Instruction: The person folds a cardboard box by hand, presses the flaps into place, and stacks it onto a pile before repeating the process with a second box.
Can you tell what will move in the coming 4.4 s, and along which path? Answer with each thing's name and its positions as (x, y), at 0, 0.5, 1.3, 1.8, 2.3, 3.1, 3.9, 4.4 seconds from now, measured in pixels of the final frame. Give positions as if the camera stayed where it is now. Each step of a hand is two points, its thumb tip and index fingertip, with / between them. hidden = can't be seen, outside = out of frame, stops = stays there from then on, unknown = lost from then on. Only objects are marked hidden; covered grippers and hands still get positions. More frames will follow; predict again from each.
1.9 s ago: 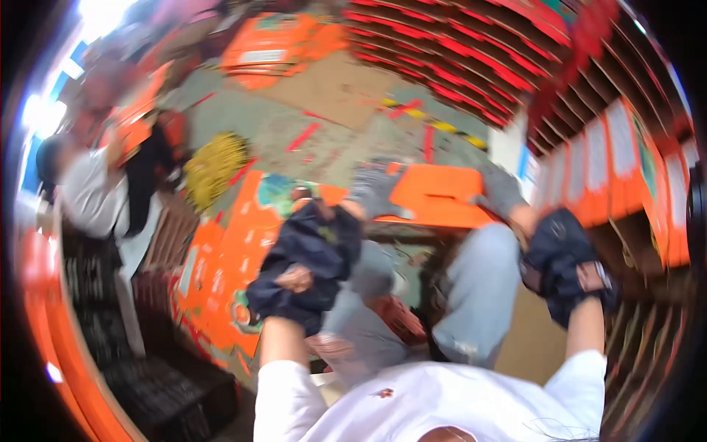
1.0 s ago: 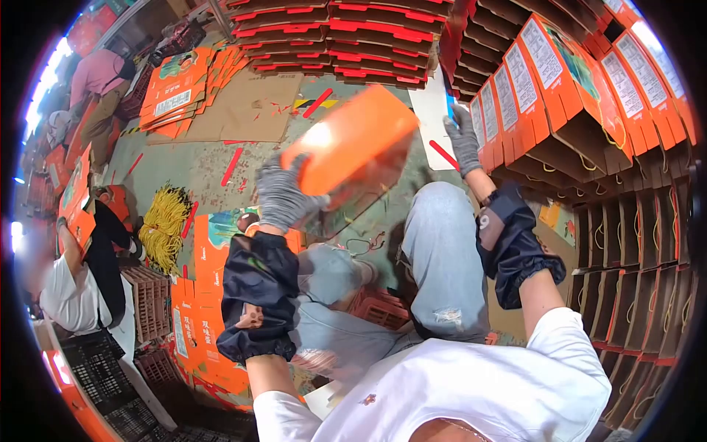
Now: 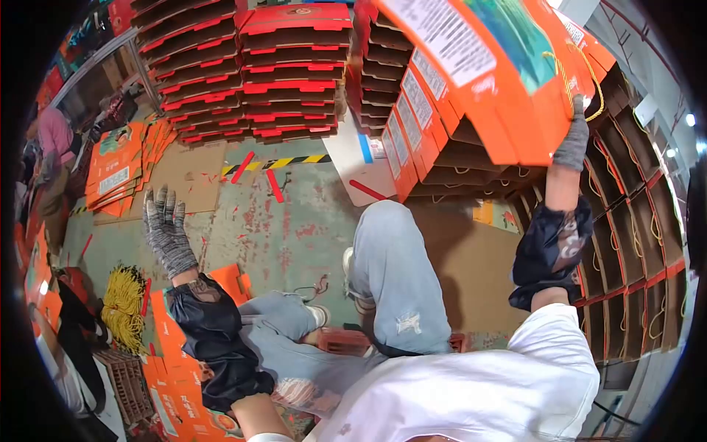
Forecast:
orange printed cardboard gift box: (497, 61) (493, 62) (459, 49) stops
orange printed cardboard gift box: (193, 304) (193, 304) (193, 304) (201, 332) (163, 323) (239, 158) (176, 160) (234, 176)
left hand: (147, 204)/(151, 188) (159, 199)/(161, 186) (242, 380)/(249, 376) (251, 370)/(257, 368) (184, 329)/(184, 325) (234, 222)/(211, 205) (157, 245)/(165, 236) (183, 245)/(180, 234)
right hand: (572, 96)/(555, 86) (539, 79)/(534, 77) (436, 116)/(429, 117) (335, 175)/(335, 182) (330, 191)/(327, 191) (275, 161)/(276, 155) (275, 163)/(274, 154) (324, 92)/(316, 96)

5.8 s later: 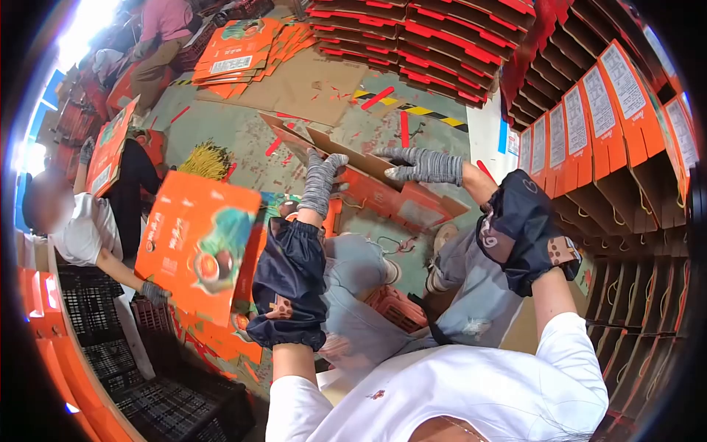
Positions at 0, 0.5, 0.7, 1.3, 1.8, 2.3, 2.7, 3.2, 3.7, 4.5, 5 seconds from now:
orange printed cardboard gift box: (370, 182) (372, 168) (403, 156) (407, 163) (410, 164) (406, 157) (412, 153) (419, 154) (423, 154) (418, 167) (415, 169)
left hand: (344, 158)/(325, 149) (358, 165)/(346, 148) (364, 159)/(357, 144) (361, 146)/(354, 132) (363, 144)/(356, 139) (356, 142)/(358, 119) (397, 166)/(386, 157) (391, 166)/(388, 156) (400, 169)/(399, 146) (404, 175)/(406, 145) (411, 166)/(409, 133)
right hand: (387, 176)/(380, 151) (392, 188)/(370, 167) (381, 177)/(376, 165) (414, 185)/(424, 170) (448, 166)/(468, 160) (432, 161)/(455, 154) (437, 159)/(453, 149) (458, 138)/(467, 136) (488, 117)/(484, 107) (484, 163)/(478, 141) (468, 168)/(475, 134)

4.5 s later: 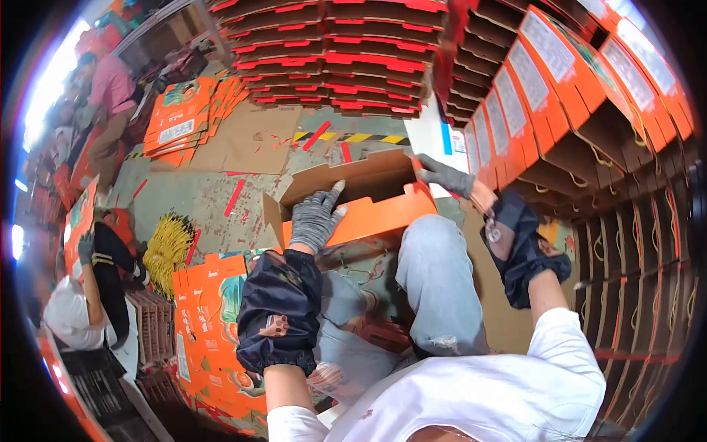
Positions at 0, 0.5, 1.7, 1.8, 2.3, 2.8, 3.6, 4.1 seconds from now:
orange printed cardboard gift box: (356, 201) (368, 197) (351, 219) (357, 220) (355, 221) (356, 220) (357, 80) (624, 69)
left hand: (344, 212)/(339, 183) (348, 202)/(338, 171) (316, 227)/(308, 201) (319, 227)/(306, 197) (318, 234)/(302, 201) (341, 260)/(344, 206) (222, 185)/(240, 165) (255, 168)/(255, 144)
right hand: (417, 179)/(409, 158) (406, 187)/(407, 151) (394, 212)/(379, 180) (394, 211)/(384, 180) (391, 207)/(384, 183) (382, 206)/(378, 173) (526, 151)/(510, 138) unknown

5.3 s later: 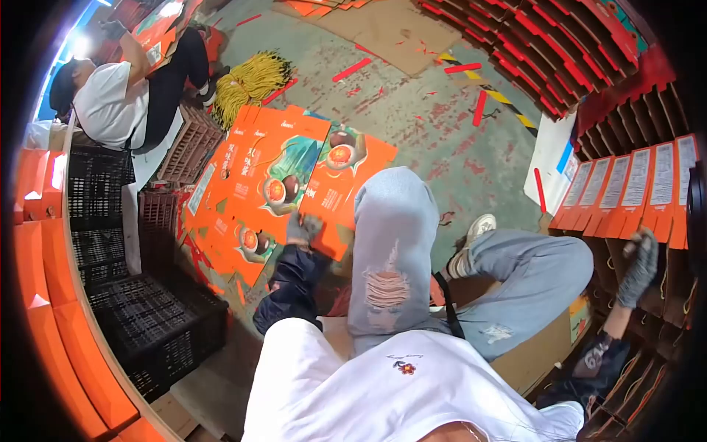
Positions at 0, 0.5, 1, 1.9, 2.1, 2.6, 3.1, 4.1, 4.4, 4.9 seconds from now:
orange printed cardboard gift box: (271, 171) (271, 171) (273, 161) (446, 111) (469, 116) (487, 143) (500, 127) (483, 116) (488, 117) (461, 134)
left hand: (295, 208)/(303, 211) (280, 219)/(287, 219) (278, 215)/(280, 213) (431, 180)/(421, 150) (443, 203)/(436, 165) (432, 239)/(436, 209) (496, 232)/(483, 196) unknown
right hand: (648, 239)/(644, 227) (572, 202)/(568, 197) (561, 196)/(557, 192) (509, 178)/(506, 146) (510, 176)/(502, 150) (513, 178)/(521, 156) (529, 156)/(541, 137) (535, 132)/(543, 113) (537, 136)/(543, 121) (511, 155)/(501, 135)

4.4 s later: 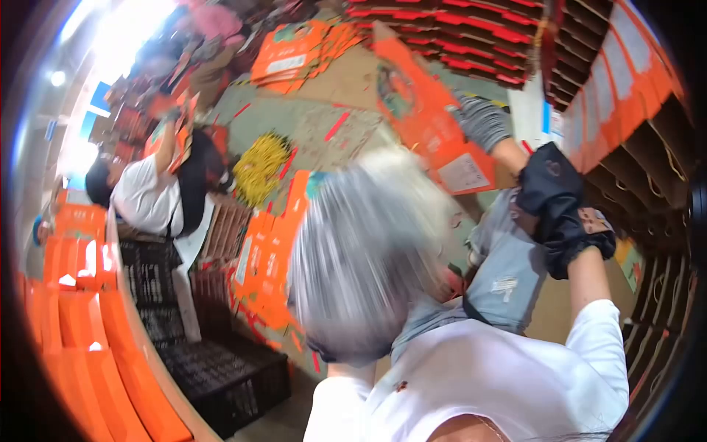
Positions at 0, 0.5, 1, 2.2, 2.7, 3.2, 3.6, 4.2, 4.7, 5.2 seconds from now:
orange printed cardboard gift box: (431, 116) (417, 140) (398, 133) (444, 133) (451, 132) (454, 134) (461, 138) (458, 146) stops
left hand: (425, 252)/(430, 192) (418, 119)/(412, 126) (382, 138)/(378, 138) (400, 121)/(390, 103) (428, 148)/(426, 131) (440, 153)/(441, 135) (415, 138)/(414, 121) (406, 149)/(406, 129) (418, 157)/(404, 127) (435, 187)/(431, 136)
right hand: (452, 107)/(455, 93) (433, 133)/(422, 123) (424, 137)/(421, 131) (460, 132)/(477, 128) (478, 122)/(490, 120) (512, 93)/(505, 84) (497, 123)/(495, 105) (496, 112)/(487, 108) (484, 145)/(478, 112) (489, 137)/(487, 112)

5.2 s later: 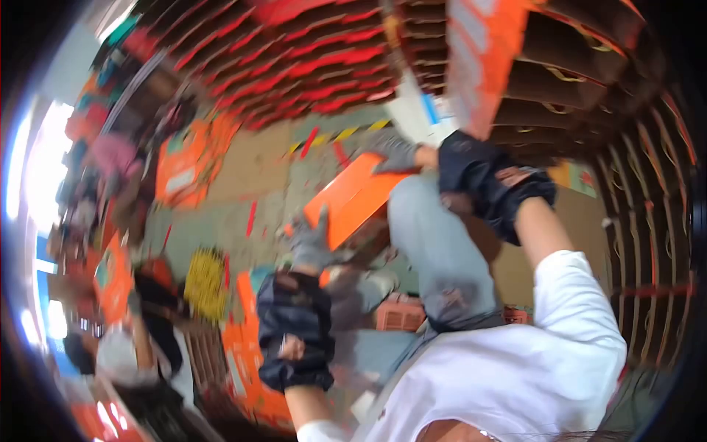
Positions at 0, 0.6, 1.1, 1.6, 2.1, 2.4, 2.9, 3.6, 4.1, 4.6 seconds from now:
orange printed cardboard gift box: (353, 199) (334, 181) outside hidden hidden hidden hidden hidden hidden hidden
orange printed cardboard gift box: (252, 298) (252, 298) (252, 298) (252, 298) (252, 298) (252, 298) (252, 298) (252, 311) (190, 250) (235, 158)
left hand: (345, 246)/(318, 205) (298, 235)/(267, 209) (228, 146)/(155, 116) (424, 20)/outside (338, 167)/(314, 142) (314, 177)/(288, 157) (307, 366)/(311, 361) (281, 340)/(286, 335) (213, 303)/(216, 288) (225, 240)/(230, 221)
right hand: (372, 173)/(361, 150) (443, 181)/(445, 149) (595, 207)/(584, 160) unknown

